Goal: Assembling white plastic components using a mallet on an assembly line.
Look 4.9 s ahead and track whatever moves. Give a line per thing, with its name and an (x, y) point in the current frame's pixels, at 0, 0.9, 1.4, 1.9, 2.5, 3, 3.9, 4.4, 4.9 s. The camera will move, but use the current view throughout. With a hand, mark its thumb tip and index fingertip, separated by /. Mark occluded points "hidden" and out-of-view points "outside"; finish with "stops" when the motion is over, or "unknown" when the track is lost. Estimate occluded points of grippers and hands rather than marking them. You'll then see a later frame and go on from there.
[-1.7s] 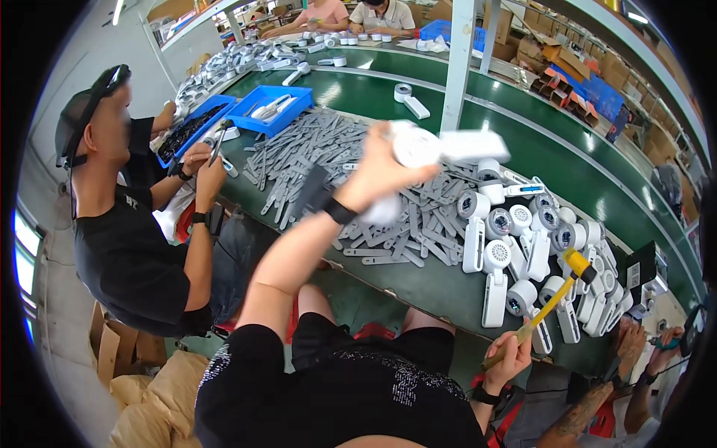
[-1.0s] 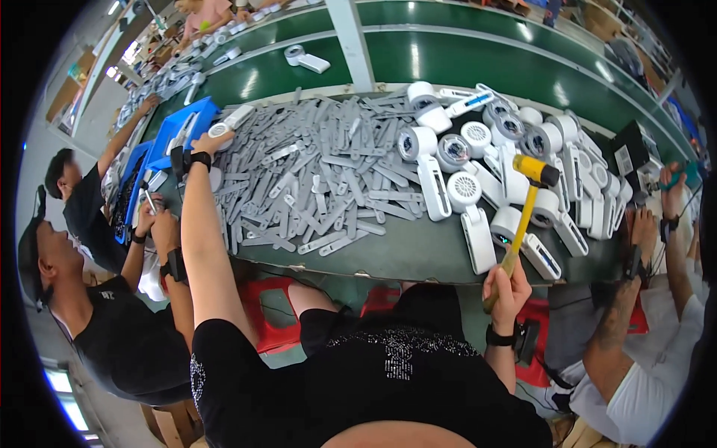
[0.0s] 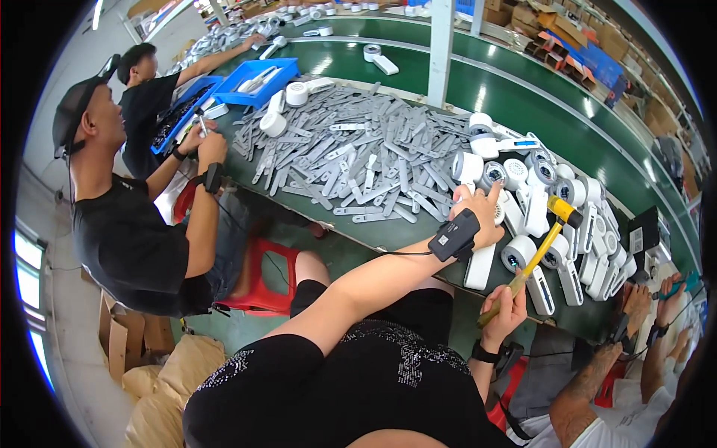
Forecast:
yellow mallet with yellow and black head: (542, 251) (539, 256) (594, 301) (494, 250) (514, 233) (518, 247) (520, 268) (509, 274) (474, 280)
white handheld fan body: (483, 253) (325, 106) (332, 98) (321, 110) stops
white handheld fan body: (530, 272) (530, 272) (530, 272) (482, 252) (466, 234) (455, 241) (459, 240) stops
flat grey plastic cover strip: hidden hidden hidden hidden hidden hidden (447, 216) (452, 235) (450, 238)
left hand: (496, 231)/(493, 182) (333, 93)/(328, 74) (339, 104)/(346, 80) (455, 274)/(458, 239) (446, 262)/(441, 236) (439, 211)/(441, 198) (436, 218)/(454, 203) (445, 236)/(458, 223) (443, 235)/(456, 226)
right hand: (507, 288)/(516, 267) (503, 292)/(516, 274) (563, 316)/(571, 307) (473, 295)/(481, 278) (489, 278)/(493, 261) (489, 291)/(495, 273) (485, 314)/(495, 297) (476, 321)/(487, 302) (459, 331)/(471, 312)

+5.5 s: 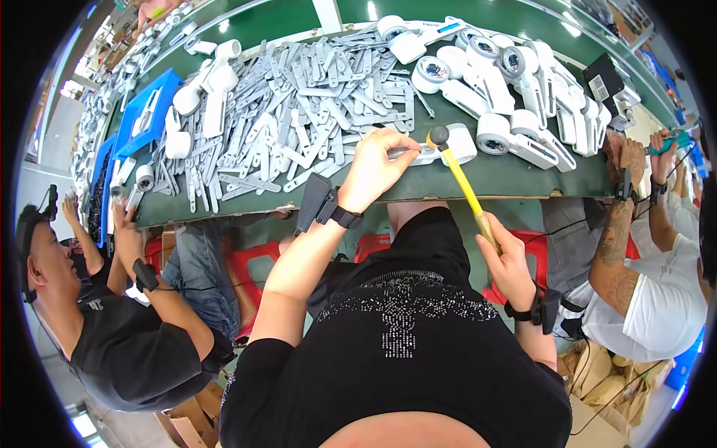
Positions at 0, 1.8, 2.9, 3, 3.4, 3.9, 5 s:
yellow mallet with yellow and black head: (463, 181) (421, 195) (506, 160) (504, 160) (492, 154) (475, 154) (472, 159)
white handheld fan body: (431, 151) (433, 148) (432, 153) (421, 140) (411, 140) stops
flat grey plastic cover strip: hidden hidden hidden hidden hidden (248, 197) (234, 210)
left hand: (413, 155)/(415, 148) (403, 171)/(384, 138) (397, 156)/(405, 152) (381, 150)/(397, 147) (283, 182)/(283, 178) (226, 195)/(217, 197) (213, 185)/(210, 186)
right hand: (484, 240)/(486, 213) (456, 253)/(455, 223) (500, 219)/(502, 194) (498, 217)/(499, 193) (488, 215)/(490, 189) (477, 212)/(477, 188) (474, 219)/(474, 194)

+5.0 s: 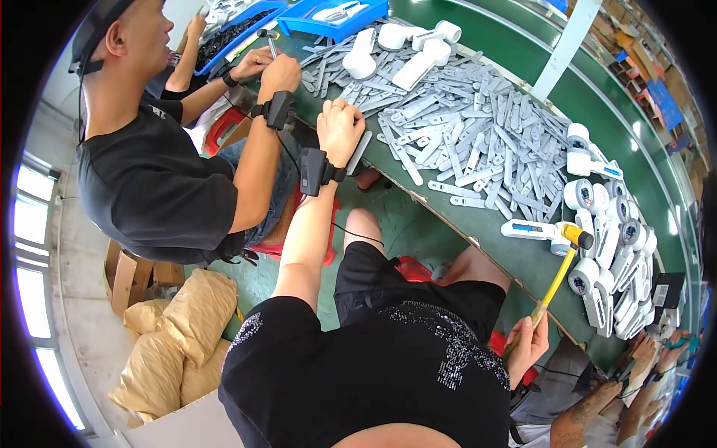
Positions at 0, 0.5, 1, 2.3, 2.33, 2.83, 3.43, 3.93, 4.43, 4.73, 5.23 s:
yellow mallet with yellow and black head: (559, 277) (552, 267) (554, 271) (590, 252) (591, 257) (571, 288) (554, 283) (546, 283) (547, 282) (557, 281) (558, 283)
white handheld fan body: (541, 232) (541, 232) (541, 232) (549, 232) (549, 232) (530, 244) stops
flat grey plastic cover strip: (358, 153) hidden hidden hidden hidden hidden (527, 240) (517, 237) (515, 239) (518, 238) (509, 235)
left hand: (359, 119)/(356, 118) (356, 139)/(343, 123) (372, 171)/(371, 157) (532, 255)/(544, 246) (535, 244)/(545, 234) (516, 250)/(526, 226) (521, 245)/(534, 229) (523, 242)/(530, 233) (522, 243)/(524, 238) (522, 241)/(524, 236) (503, 245)/(503, 227)
right hand: (527, 318)/(540, 301) (522, 311)/(533, 293) (522, 315)/(534, 297) (543, 288)/(555, 274) (544, 291)/(556, 277) (528, 320)/(541, 306) (518, 325)/(530, 309) (528, 334)/(537, 315) (537, 332)/(543, 313) (541, 331)/(547, 312) (538, 340)/(551, 318)

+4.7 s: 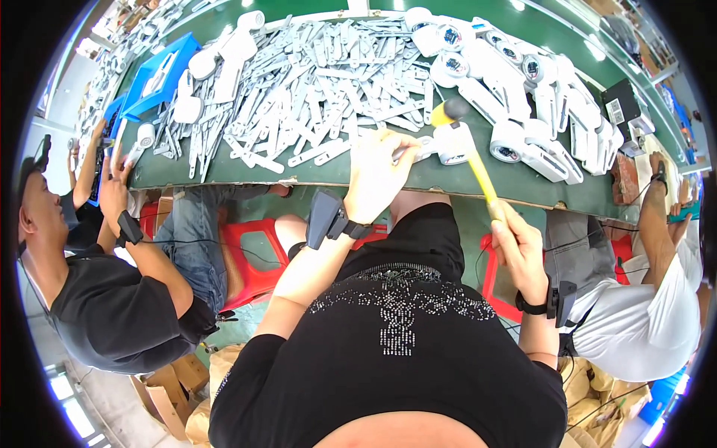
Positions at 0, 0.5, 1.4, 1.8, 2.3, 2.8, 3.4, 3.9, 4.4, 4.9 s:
yellow mallet with yellow and black head: (476, 165) (476, 167) (420, 185) (416, 188) (444, 177) (462, 177) (438, 179) (522, 153) (529, 162) (525, 162)
white handheld fan body: (429, 147) (426, 146) (431, 143) (432, 143) (427, 144) (428, 146) (436, 139) (406, 21) outside outside
flat grey plastic cover strip: (412, 150) (401, 153) (409, 150) (408, 150) (400, 152) (399, 155) (407, 153) (387, 32) outside outside
left hand: (414, 151)/(412, 146) (398, 168)/(385, 152) (398, 170)/(383, 142) (397, 169)/(384, 146) (397, 169)/(382, 144) (397, 170)/(388, 147) (403, 166)/(401, 136) (366, 40)/(367, 33) outside (477, 81)/(463, 40)
right hand: (493, 224)/(489, 201) (494, 235)/(494, 204) (457, 244)/(454, 216) (452, 246)/(450, 216) (459, 250)/(461, 216) (472, 240)/(473, 213) (468, 239)/(464, 214) (512, 210)/(510, 184) (518, 210)/(516, 189) (515, 213)/(512, 191)

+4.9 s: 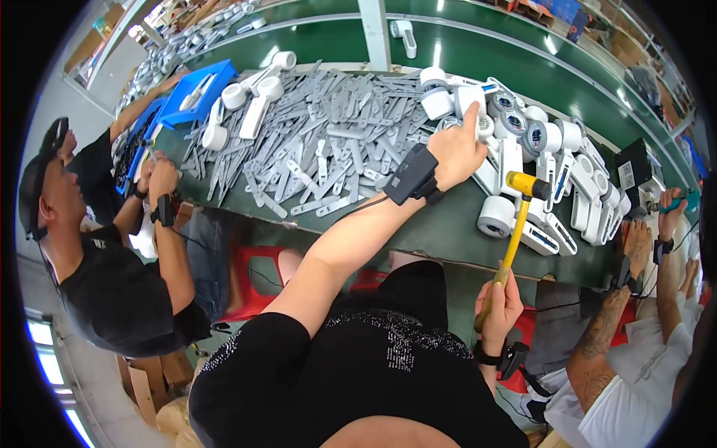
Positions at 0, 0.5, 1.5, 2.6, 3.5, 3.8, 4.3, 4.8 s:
yellow mallet with yellow and black head: (518, 232) (513, 235) (496, 230) (452, 238) (462, 238) (462, 239) (436, 254) (416, 247)
white handheld fan body: (472, 121) (426, 206) (419, 205) (426, 209) (427, 212) stops
flat grey plastic cover strip: hidden hidden (391, 180) (409, 210) (409, 213) (406, 211) (396, 220) (401, 221)
left hand: (479, 147)/(470, 105) (403, 223)/(424, 188) (384, 180)/(385, 170) (405, 212)/(410, 200) (408, 213)/(411, 206) (402, 216)/(398, 202) (402, 225)/(392, 212) (395, 227)/(380, 181)
right hand: (499, 282)/(501, 259) (494, 287)/(498, 264) (479, 288)/(485, 263) (456, 295)/(461, 272) (468, 297)/(474, 274) (466, 301)/(474, 275) (449, 311)/(455, 284) (435, 305)/(440, 278)

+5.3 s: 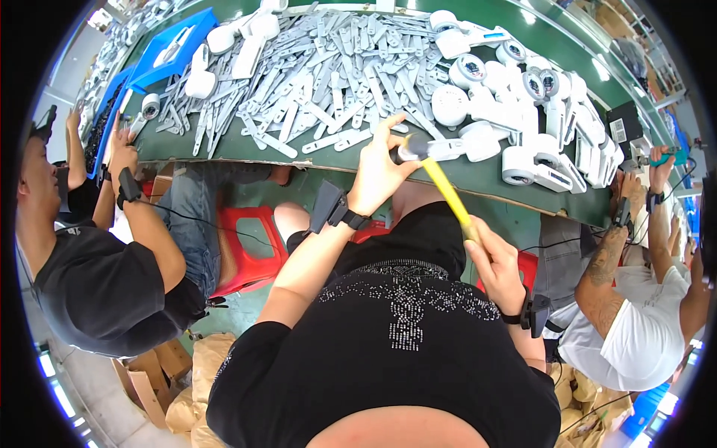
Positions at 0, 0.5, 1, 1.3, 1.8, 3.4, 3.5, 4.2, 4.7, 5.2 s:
yellow mallet with yellow and black head: (444, 186) (466, 191) (493, 190) (498, 180) (504, 175) (484, 163) (487, 166) (504, 181) (498, 182) (481, 170)
white handheld fan body: (455, 147) (452, 147) (456, 149) (464, 153) (446, 139) (446, 149) (446, 149) (440, 145) stops
left hand: (417, 164)/(401, 118) (417, 165)/(404, 122) (422, 162)/(412, 125) (427, 167)/(430, 145) (391, 140)/(399, 133) (190, 112)/(186, 114) (189, 110)/(185, 112) (427, 139)/(430, 130) (429, 151)/(436, 131) (427, 148)/(431, 137)
right hand: (469, 244)/(471, 217) (478, 249)/(483, 223) (495, 243)/(499, 220) (500, 239)/(501, 217) (497, 224)/(496, 204) (483, 218)/(482, 198) (484, 220)/(483, 199) (494, 237)/(496, 212) (493, 236)/(495, 213) (490, 228)/(491, 204)

